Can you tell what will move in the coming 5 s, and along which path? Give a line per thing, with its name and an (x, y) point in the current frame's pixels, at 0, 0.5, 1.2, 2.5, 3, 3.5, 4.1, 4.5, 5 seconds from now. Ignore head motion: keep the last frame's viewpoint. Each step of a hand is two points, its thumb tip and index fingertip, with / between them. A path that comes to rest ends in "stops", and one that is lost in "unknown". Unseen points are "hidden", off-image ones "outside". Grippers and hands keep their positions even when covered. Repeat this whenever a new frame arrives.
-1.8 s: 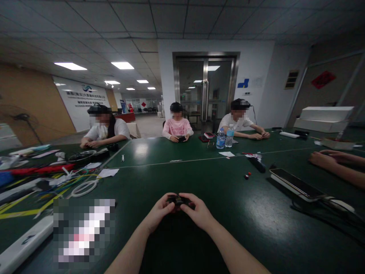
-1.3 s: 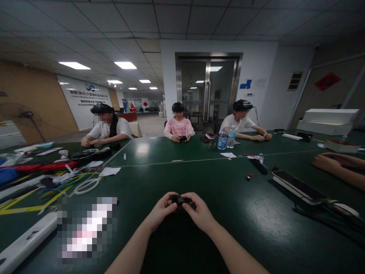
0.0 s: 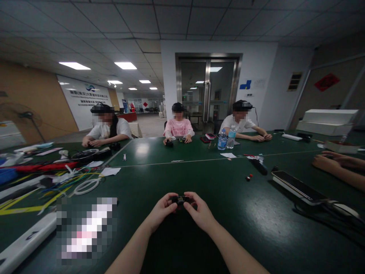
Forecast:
small mouse scroll wheel: (181, 199) (181, 200) (181, 199) (181, 201) (181, 202) (186, 197) (201, 186) (205, 183) (203, 184)
right hand: (185, 203)/(184, 194) (185, 204)/(183, 195) (185, 205)/(183, 195) (183, 208)/(181, 202) (184, 207)/(181, 203) (186, 200)/(185, 196) (203, 187)/(202, 182) (207, 184)/(208, 178) (204, 186)/(204, 181)

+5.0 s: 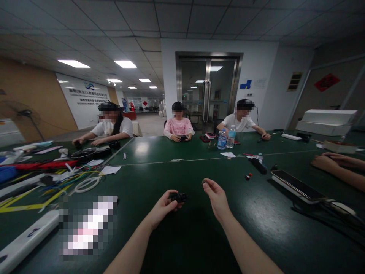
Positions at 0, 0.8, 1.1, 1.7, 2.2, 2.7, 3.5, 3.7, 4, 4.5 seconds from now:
small mouse scroll wheel: (203, 183) (197, 187) (182, 197) (181, 199) (181, 199) (181, 199) (181, 198) stops
right hand: (204, 185)/(204, 179) (198, 190)/(197, 185) (185, 201)/(183, 195) (185, 206)/(182, 197) (186, 203)/(180, 199) (187, 203)/(181, 197) (186, 205)/(183, 192) (186, 203)/(184, 191) (187, 200)/(185, 191) (187, 200)/(185, 192)

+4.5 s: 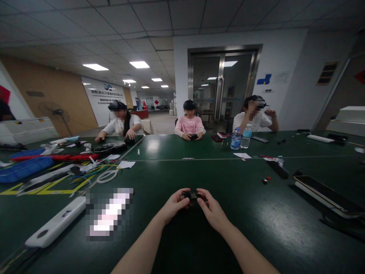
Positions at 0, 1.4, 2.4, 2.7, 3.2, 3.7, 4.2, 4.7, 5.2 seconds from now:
small mouse scroll wheel: (193, 195) (193, 197) (193, 200) (194, 200) (194, 200) (205, 190) (214, 186) (216, 184) (217, 183)
right hand: (199, 199)/(196, 191) (199, 200)/(196, 192) (196, 205)/(193, 200) (196, 205)/(193, 200) (196, 204)/(193, 200) (207, 191)/(204, 188) (212, 189)/(212, 184) (217, 186)/(218, 179) (217, 186)/(216, 180)

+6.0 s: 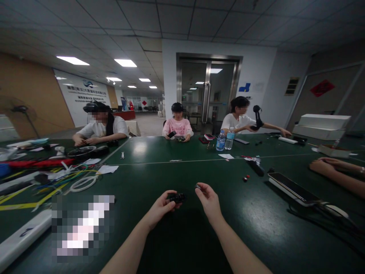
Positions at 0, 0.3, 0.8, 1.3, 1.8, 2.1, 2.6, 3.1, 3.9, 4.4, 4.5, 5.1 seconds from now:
small mouse scroll wheel: (197, 186) (194, 189) (180, 198) (179, 200) stops
right hand: (197, 189)/(196, 184) (193, 193)/(192, 187) (182, 203)/(180, 197) (184, 206)/(179, 198) (184, 204)/(178, 200) (184, 204)/(179, 199) (184, 206)/(179, 200) (184, 205)/(179, 201) (184, 204)/(181, 195) (182, 206)/(180, 199) stops

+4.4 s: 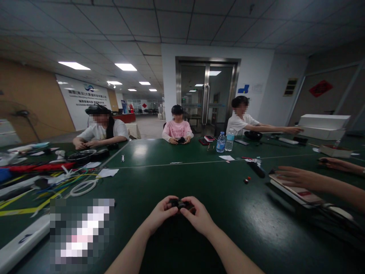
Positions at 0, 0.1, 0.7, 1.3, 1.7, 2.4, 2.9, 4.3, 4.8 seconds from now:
small mouse scroll wheel: (181, 204) (181, 204) (181, 205) (186, 199) (196, 191) (202, 185) (192, 195) (180, 205) (181, 203)
right hand: (182, 209)/(181, 202) (182, 209)/(181, 203) (183, 209)/(181, 205) (186, 203)/(185, 198) (194, 194)/(194, 189) (202, 189)/(202, 183) (191, 198)/(191, 193) (183, 211)/(180, 204) (184, 209)/(182, 199)

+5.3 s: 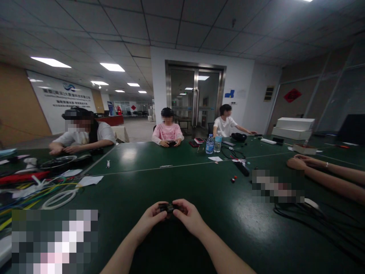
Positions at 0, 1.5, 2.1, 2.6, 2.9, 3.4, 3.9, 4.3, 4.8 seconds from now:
small mouse scroll wheel: (170, 207) (170, 207) (169, 209) (170, 208) (170, 209) (170, 210) (179, 201) (188, 193) (193, 189)
right hand: (174, 212)/(172, 204) (175, 213)/(170, 203) (175, 212)/(168, 208) (173, 215)/(169, 206) (172, 216)/(169, 207) (172, 216)/(171, 210) (178, 204)/(177, 201) (188, 195)/(187, 192) (192, 192)/(193, 186)

